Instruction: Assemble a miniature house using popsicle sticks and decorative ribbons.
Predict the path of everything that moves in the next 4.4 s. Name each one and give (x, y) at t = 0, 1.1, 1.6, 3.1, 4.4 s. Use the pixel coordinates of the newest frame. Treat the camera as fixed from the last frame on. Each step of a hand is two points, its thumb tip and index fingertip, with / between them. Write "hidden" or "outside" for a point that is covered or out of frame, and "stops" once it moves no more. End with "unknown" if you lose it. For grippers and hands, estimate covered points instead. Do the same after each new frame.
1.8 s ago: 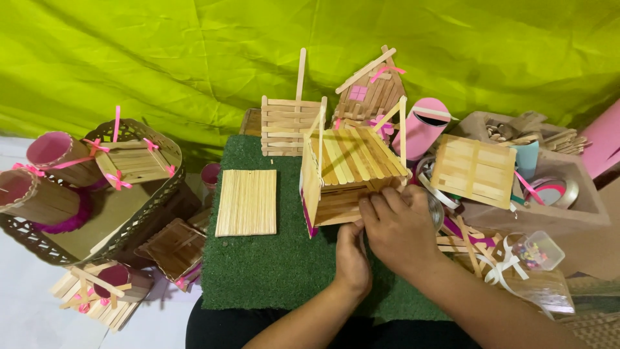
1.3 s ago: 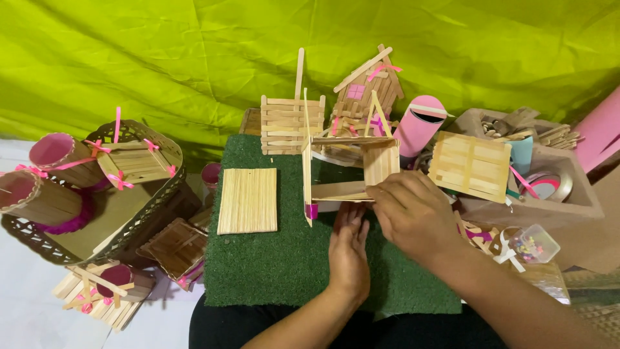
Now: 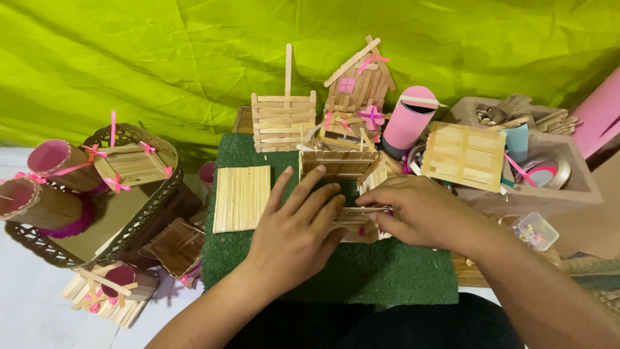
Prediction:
left hand: (343, 227)/(341, 199) (371, 221)/(361, 213) (364, 216)/(365, 212) (376, 217)/(357, 213) (329, 210)/(324, 211)
right hand: (375, 216)/(357, 203) (383, 211)/(382, 198) (381, 212)/(382, 195) (378, 207)/(379, 193) (367, 244)/(383, 243)

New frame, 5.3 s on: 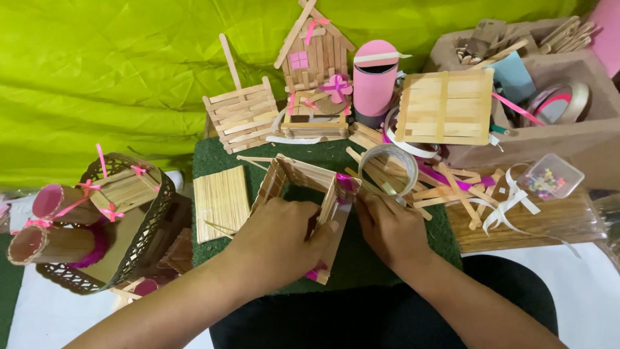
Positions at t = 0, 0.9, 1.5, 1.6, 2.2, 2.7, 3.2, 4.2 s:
open popsicle stick house frame with magenta ribbon: (302, 215) (294, 218) (291, 220) stops
left hand: (323, 224)/(315, 228) (337, 206)/(341, 216) (331, 209)/(311, 228) (331, 210)/(314, 230) (331, 208)/(316, 230) (334, 208)/(319, 231) (333, 207)/(316, 228) (332, 209)/(326, 233)
right hand: (354, 199)/(357, 199) (344, 233)/(334, 218) (347, 235)/(328, 212) (349, 238)/(329, 213) (348, 239)/(327, 218) (345, 241)/(330, 222) (349, 241)/(329, 220) (349, 240)/(328, 216)

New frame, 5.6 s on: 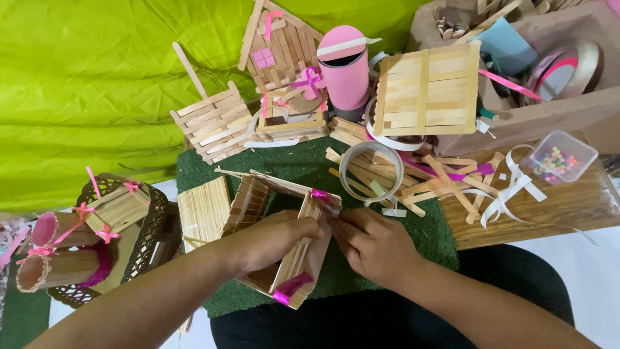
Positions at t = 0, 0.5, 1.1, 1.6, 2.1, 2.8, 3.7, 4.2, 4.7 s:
left hand: (320, 225)/(308, 245) (325, 223)/(318, 235) (320, 227)/(310, 233) (323, 231)/(320, 231) (324, 234)/(316, 235) (319, 231)/(321, 241) (326, 236)/(316, 229) (324, 234)/(312, 241) (326, 237)/(312, 243)
right hand: (341, 237)/(330, 222) (340, 240)/(324, 219) (342, 246)/(322, 224) (342, 248)/(325, 224) (341, 246)/(324, 224) (345, 246)/(323, 223) (352, 231)/(337, 219) stops

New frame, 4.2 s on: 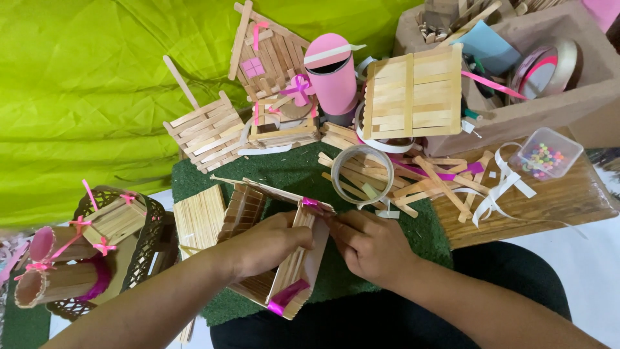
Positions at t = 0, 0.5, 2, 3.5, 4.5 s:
left hand: (315, 235)/(305, 243) (317, 238)/(305, 245) (306, 245)/(306, 261) (308, 244)/(305, 255) (308, 245)/(307, 256)
right hand: (344, 236)/(325, 221) (343, 236)/(326, 223) (337, 242)/(319, 229) (335, 247)/(319, 236) (330, 257)/(315, 243)

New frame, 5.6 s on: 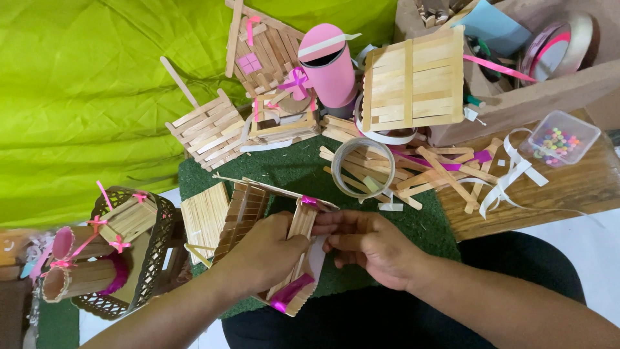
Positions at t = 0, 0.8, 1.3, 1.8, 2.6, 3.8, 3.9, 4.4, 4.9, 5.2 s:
left hand: (304, 234)/(302, 243) (301, 233)/(301, 243) (304, 234)/(300, 245) (303, 236)/(302, 248) (300, 242)/(298, 263) (307, 262)/(297, 268) (308, 260)/(301, 269) (304, 256)/(295, 270) (313, 238)/(305, 252) (312, 228)/(308, 243)
right hand: (329, 244)/(316, 223) (328, 241)/(313, 223) (328, 240)/(315, 220) (328, 241)/(314, 219) (326, 248)/(311, 234) (318, 248)/(312, 237) (318, 248)/(312, 237) (317, 246)/(314, 238) (320, 244)/(315, 235) (322, 235)/(314, 229)

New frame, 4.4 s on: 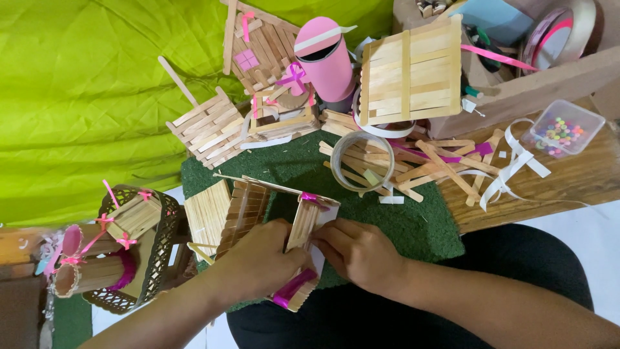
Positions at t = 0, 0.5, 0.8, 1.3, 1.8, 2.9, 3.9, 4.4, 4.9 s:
left hand: (303, 253)/(294, 266) (312, 234)/(305, 248) (311, 224)/(307, 239) (307, 228)/(311, 243) (307, 231)/(308, 244) (317, 229)/(301, 246) (305, 231)/(309, 254) (285, 237)/(308, 238) (275, 238)/(306, 232)
right hand: (317, 242)/(314, 234) (320, 239)/(315, 231) (322, 231)/(314, 224) (326, 229)/(319, 219) (324, 225)/(319, 220) (329, 242)/(320, 233) (316, 247)/(314, 239) (319, 244)/(315, 237) (322, 245)/(319, 236)

